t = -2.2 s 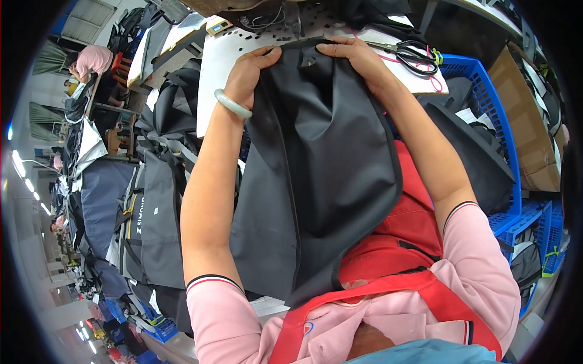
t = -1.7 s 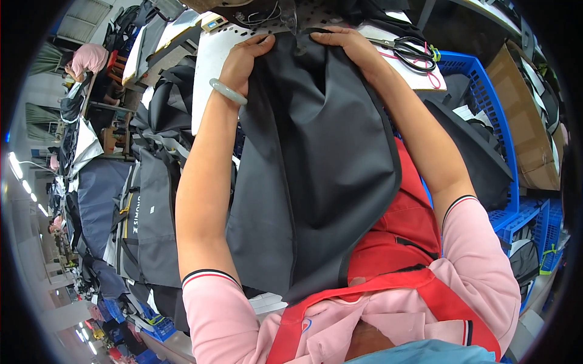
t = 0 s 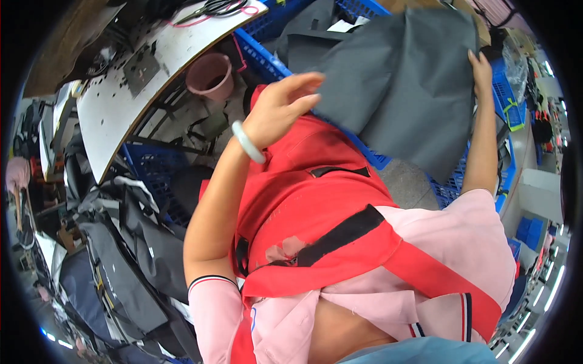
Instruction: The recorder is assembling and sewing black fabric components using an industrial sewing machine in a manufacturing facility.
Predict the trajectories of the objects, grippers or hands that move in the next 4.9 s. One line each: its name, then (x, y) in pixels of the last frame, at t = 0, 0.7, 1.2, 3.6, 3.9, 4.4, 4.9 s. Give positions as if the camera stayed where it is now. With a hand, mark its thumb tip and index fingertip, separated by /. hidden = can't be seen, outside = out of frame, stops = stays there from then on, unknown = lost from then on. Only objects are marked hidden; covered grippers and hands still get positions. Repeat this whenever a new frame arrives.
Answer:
black fabric bag panel: (401, 86) (345, 92) stops
black fabric bag panel: hidden (173, 262) (166, 242) (251, 122) (250, 128) (239, 84) (215, 83)
left hand: (316, 98)/(321, 78) (249, 163)/(247, 156) (163, 274)/(153, 274) (234, 286)/(219, 270) (121, 264)/(105, 245) (168, 160)/(163, 157) (138, 90)/(147, 82)
right hand: (468, 49)/(469, 47) (323, 78)/(318, 76) (270, 91)/(264, 92) outside (138, 70)/(135, 68) (162, 33)/(160, 27) (143, 43)/(141, 37)

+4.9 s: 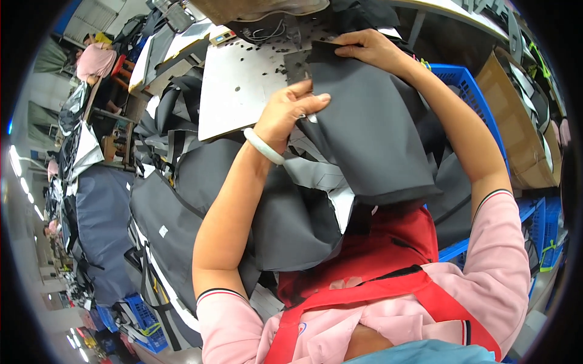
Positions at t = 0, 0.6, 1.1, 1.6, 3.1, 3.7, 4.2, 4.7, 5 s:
black fabric bag panel: (369, 132) (365, 127) (342, 201) (320, 213) (295, 196) (298, 178) (294, 173) (296, 175) (299, 209)
left hand: (329, 101)/(332, 96) (320, 89)/(325, 85) (260, 199)/(259, 187) (214, 258)/(214, 260) (307, 76)/(306, 70) (295, 61)/(294, 56) (293, 54)/(293, 48) (285, 48)/(282, 45) (342, 98)/(335, 90)
right hand: (338, 54)/(333, 45) (325, 52)/(321, 49) (419, 149)/(410, 130) (418, 136)/(410, 124) (323, 67)/(318, 70) (313, 54)/(309, 56) (310, 47)/(305, 49) (317, 43)/(312, 45) (368, 102)/(371, 74)

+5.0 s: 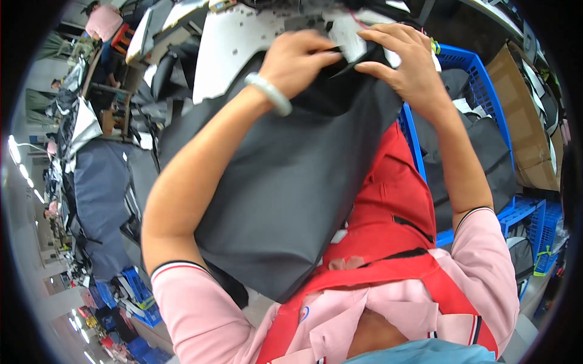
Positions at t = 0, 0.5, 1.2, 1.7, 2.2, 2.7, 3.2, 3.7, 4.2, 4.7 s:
black fabric bag panel: (287, 173) (420, 157) (421, 198) (427, 181) (415, 167) (416, 145) (336, 129) (321, 86) (325, 81) (326, 79)
left hand: (336, 58)/(329, 51) (324, 142)/(323, 111) (361, 224)/(364, 208) (338, 194)/(349, 185) (342, 202)/(337, 182) (295, 167)/(320, 154) (300, 92)/(295, 88) (293, 28)/(292, 27) (287, 20)/(285, 20) (286, 17)/(285, 13)
right hand: (364, 62)/(368, 35) (524, 153)/(523, 153) (443, 139)/(439, 126) (385, 194)/(376, 180) (371, 180)/(363, 170) (362, 162)/(346, 158) (333, 83)/(336, 79) (313, 26)/(315, 28) (305, 17)/(309, 21) (309, 16)/(310, 19)

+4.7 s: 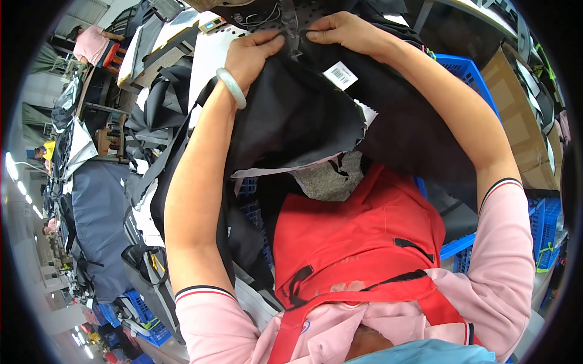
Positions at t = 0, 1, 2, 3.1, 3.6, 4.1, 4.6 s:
black fabric bag panel: (328, 109) (517, 126) (442, 110) stops
black fabric bag panel: hidden (262, 226) (276, 196) (337, 174) (308, 233) (332, 213) (325, 171)
left hand: (284, 42)/(283, 37) (325, 217)/(326, 209) (292, 225)/(301, 212) (267, 226)/(272, 225) (290, 284)/(274, 288) (326, 171)/(322, 182) (301, 88)/(308, 85)

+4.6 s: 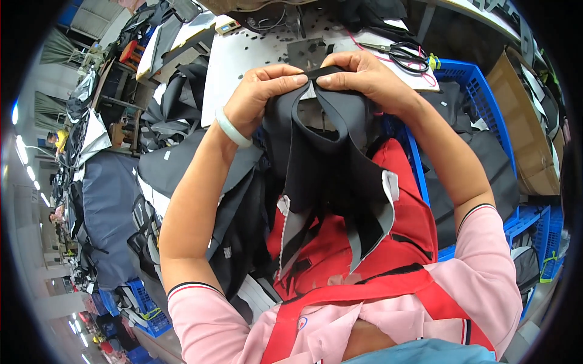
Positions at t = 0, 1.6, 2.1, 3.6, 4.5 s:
black fabric bag panel: (323, 159) (302, 119) (387, 175) (434, 106) (434, 106)
black fabric bag panel: (178, 164) (178, 164) (178, 164) (330, 178) (343, 206)
left hand: (300, 81)/(308, 79) (282, 41)/(287, 38) (385, 118)/(383, 111) (291, 221)/(300, 214) (305, 172)/(305, 166)
right hand: (319, 82)/(319, 84) (307, 39)/(305, 43) (394, 156)/(393, 146) (475, 105)/(470, 98) (435, 165)/(439, 164)

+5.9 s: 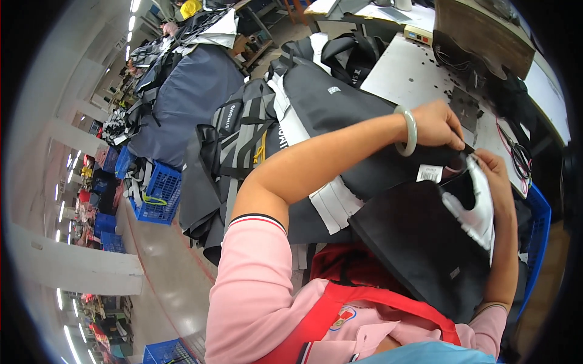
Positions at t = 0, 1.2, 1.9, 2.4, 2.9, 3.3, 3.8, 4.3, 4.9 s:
black fabric bag panel: (414, 223) (443, 182) (442, 175) (439, 249) (546, 211) (507, 228) stops
black fabric bag panel: hidden (416, 176) (416, 176) (419, 139) (405, 158) (408, 163) (363, 143) (363, 181) (367, 160)
left hand: (460, 150)/(458, 144) (466, 97)/(465, 97) (465, 83)/(465, 81) (431, 177)/(430, 172) (422, 189)/(422, 183) (421, 198)/(422, 190) (408, 246)/(413, 244) (360, 87)/(329, 85) (392, 210)/(393, 203)
right hand: (471, 159)/(468, 165) (474, 109)/(473, 107) (483, 99)/(478, 97) (467, 252)/(467, 232) unknown

